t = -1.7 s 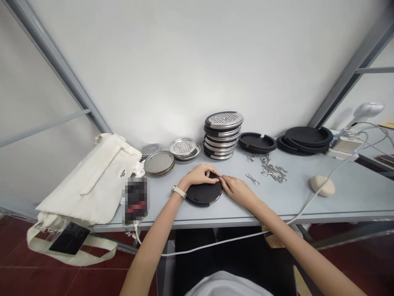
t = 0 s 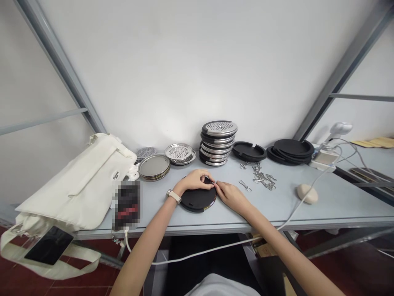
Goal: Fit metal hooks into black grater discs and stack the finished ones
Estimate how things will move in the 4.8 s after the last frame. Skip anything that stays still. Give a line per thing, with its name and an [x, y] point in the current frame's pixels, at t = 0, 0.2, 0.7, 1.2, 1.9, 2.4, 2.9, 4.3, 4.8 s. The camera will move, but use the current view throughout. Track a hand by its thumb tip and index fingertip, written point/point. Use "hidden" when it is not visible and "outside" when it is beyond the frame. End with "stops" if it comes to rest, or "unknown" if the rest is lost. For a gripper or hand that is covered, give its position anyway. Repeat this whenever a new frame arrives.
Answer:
right hand: [215, 186]/[215, 192] [215, 186]/[216, 192] [215, 185]/[215, 191] [215, 186]/[214, 192] [215, 186]/[213, 190] [215, 186]/[213, 191] [215, 186]/[213, 190] [218, 195]/[214, 199] [217, 187]/[213, 191]

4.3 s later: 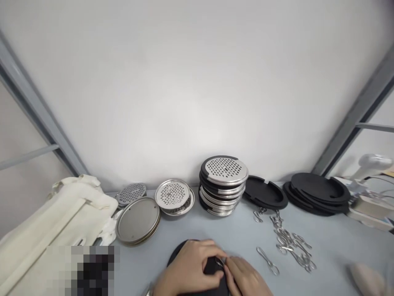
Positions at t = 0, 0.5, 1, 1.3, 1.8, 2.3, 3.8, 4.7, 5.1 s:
black grater disc: [198, 273] [195, 287] [195, 288] [194, 289] [195, 287] [195, 290] stops
left hand: [218, 276]/[230, 261] [218, 272]/[230, 257] [218, 273]/[225, 266] [218, 271]/[223, 261] [218, 271]/[221, 259] [219, 273]/[221, 263] [219, 277]/[221, 270] [219, 276]/[222, 268] [219, 275]/[222, 265]
right hand: [227, 268]/[222, 274] [225, 261]/[220, 263] [225, 266]/[222, 273] [225, 265]/[224, 274] [224, 266]/[225, 277] [225, 267]/[227, 281] stops

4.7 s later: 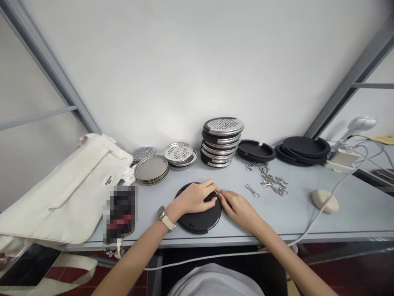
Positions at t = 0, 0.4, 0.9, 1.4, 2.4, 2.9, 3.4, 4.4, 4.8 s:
black grater disc: [198, 208] [198, 208] [199, 208] [199, 209] [198, 209] [198, 209] [197, 209] [197, 194] [197, 196]
small metal hook: [217, 192] [218, 192] [218, 194] [219, 195] [217, 193] [217, 194] [216, 193] [213, 182] [214, 183]
left hand: [215, 198]/[218, 195] [215, 198]/[218, 194] [215, 198]/[220, 194] [215, 198]/[222, 194] [215, 199]/[218, 194] [215, 199]/[217, 193] [215, 199]/[216, 193] [210, 188]/[211, 184] [211, 186]/[212, 184]
right hand: [220, 196]/[221, 204] [220, 195]/[221, 204] [220, 196]/[221, 205] [220, 198]/[221, 206] [219, 198]/[222, 207] [219, 197]/[222, 207] [219, 197]/[220, 204] [215, 184]/[219, 191] [217, 185]/[217, 192]

